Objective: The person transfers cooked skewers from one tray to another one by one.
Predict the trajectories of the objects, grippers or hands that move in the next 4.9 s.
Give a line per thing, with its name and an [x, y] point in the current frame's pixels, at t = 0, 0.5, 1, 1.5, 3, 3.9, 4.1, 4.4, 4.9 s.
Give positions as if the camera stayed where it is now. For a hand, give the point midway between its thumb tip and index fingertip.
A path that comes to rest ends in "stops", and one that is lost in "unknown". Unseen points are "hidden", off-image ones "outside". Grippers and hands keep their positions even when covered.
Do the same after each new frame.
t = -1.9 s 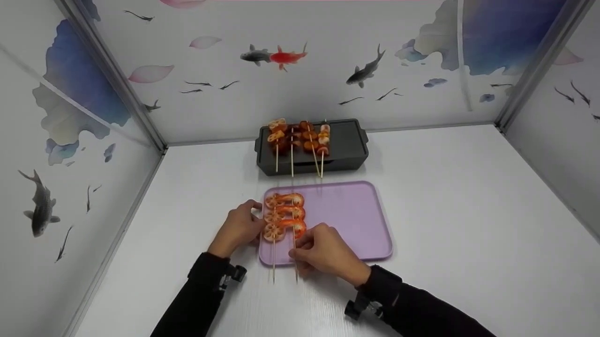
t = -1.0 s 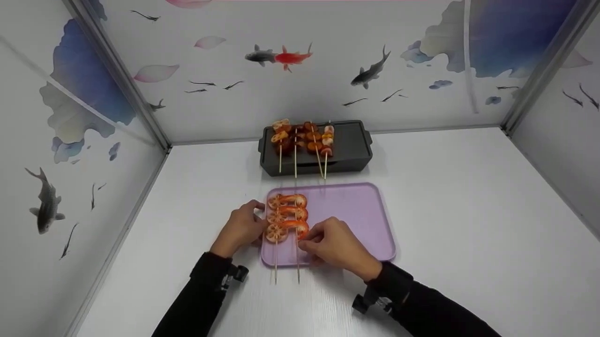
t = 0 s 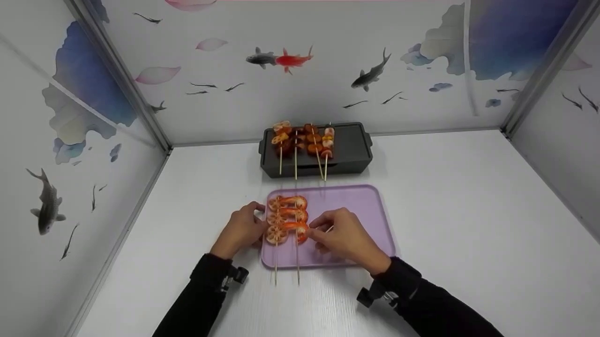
right hand: [313, 233] [315, 228] [321, 217] [329, 208] [334, 175] [333, 169] [332, 170] [329, 170] [327, 170]

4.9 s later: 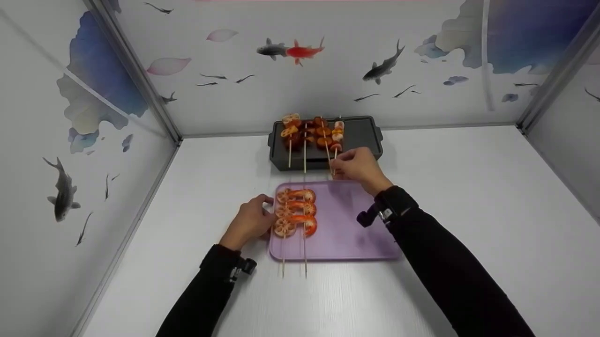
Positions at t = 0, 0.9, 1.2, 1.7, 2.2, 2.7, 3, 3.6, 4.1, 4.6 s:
meat and bell pepper skewer: [337, 136] [338, 135] [338, 136] [338, 133] [341, 135] [338, 133] [338, 137] [340, 143] [340, 151] [343, 160]
right hand: [336, 164] [339, 164] [339, 164] [341, 165] [344, 168] [343, 167] [344, 171] [346, 182] [347, 193] [349, 204]

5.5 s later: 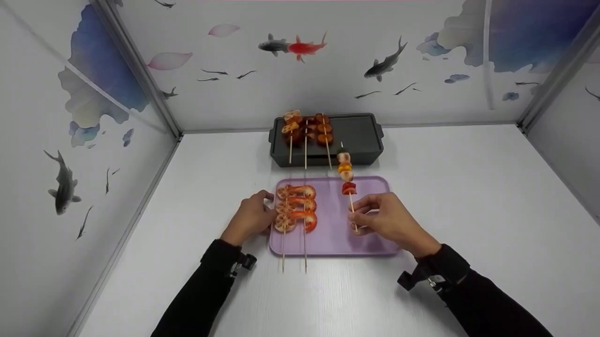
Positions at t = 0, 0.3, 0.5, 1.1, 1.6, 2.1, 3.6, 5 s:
meat and bell pepper skewer: [345, 170] [344, 175] [343, 178] [339, 187] [332, 195] [328, 199] [323, 205] [323, 206]
right hand: [355, 216] [355, 221] [354, 224] [350, 233] [345, 240] [340, 244] [333, 250] [333, 249]

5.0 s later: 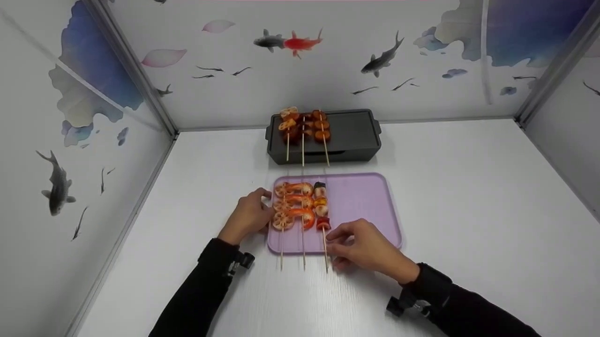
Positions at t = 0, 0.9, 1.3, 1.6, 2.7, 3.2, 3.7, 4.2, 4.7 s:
right hand: [331, 246] [338, 229] [343, 211] [345, 200] [342, 174] [340, 165] [339, 160] [336, 159] [332, 157]

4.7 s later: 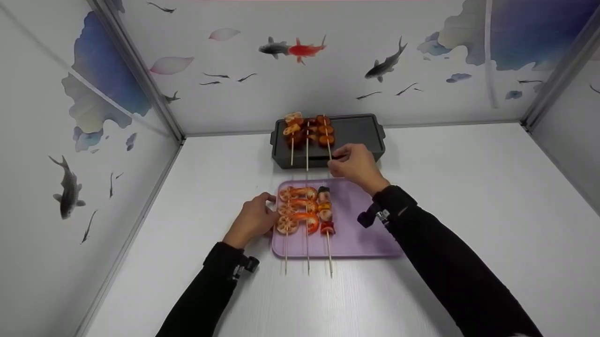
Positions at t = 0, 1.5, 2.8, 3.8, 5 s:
skewer of three round brown slices: [326, 130] [326, 130] [328, 135] [329, 138] [335, 139]
right hand: [335, 161] [336, 159] [338, 165] [339, 170] [345, 178]

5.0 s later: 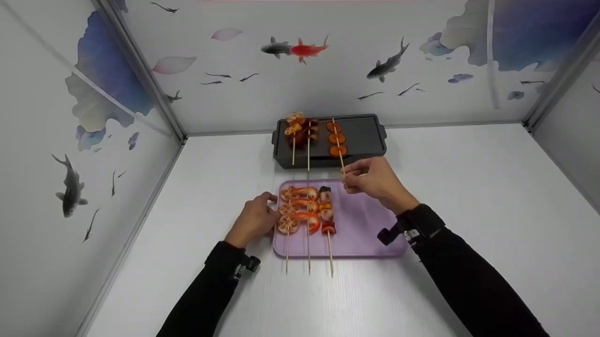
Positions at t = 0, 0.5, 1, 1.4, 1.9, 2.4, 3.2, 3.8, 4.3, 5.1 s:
skewer of three round brown slices: [337, 139] [338, 143] [338, 147] [337, 149] [339, 153] [339, 157] [342, 169] [343, 179] [344, 189] [344, 199]
right hand: [347, 178] [348, 184] [348, 190] [350, 193] [351, 197] [354, 205] [359, 219] [362, 229] [363, 238] [362, 248]

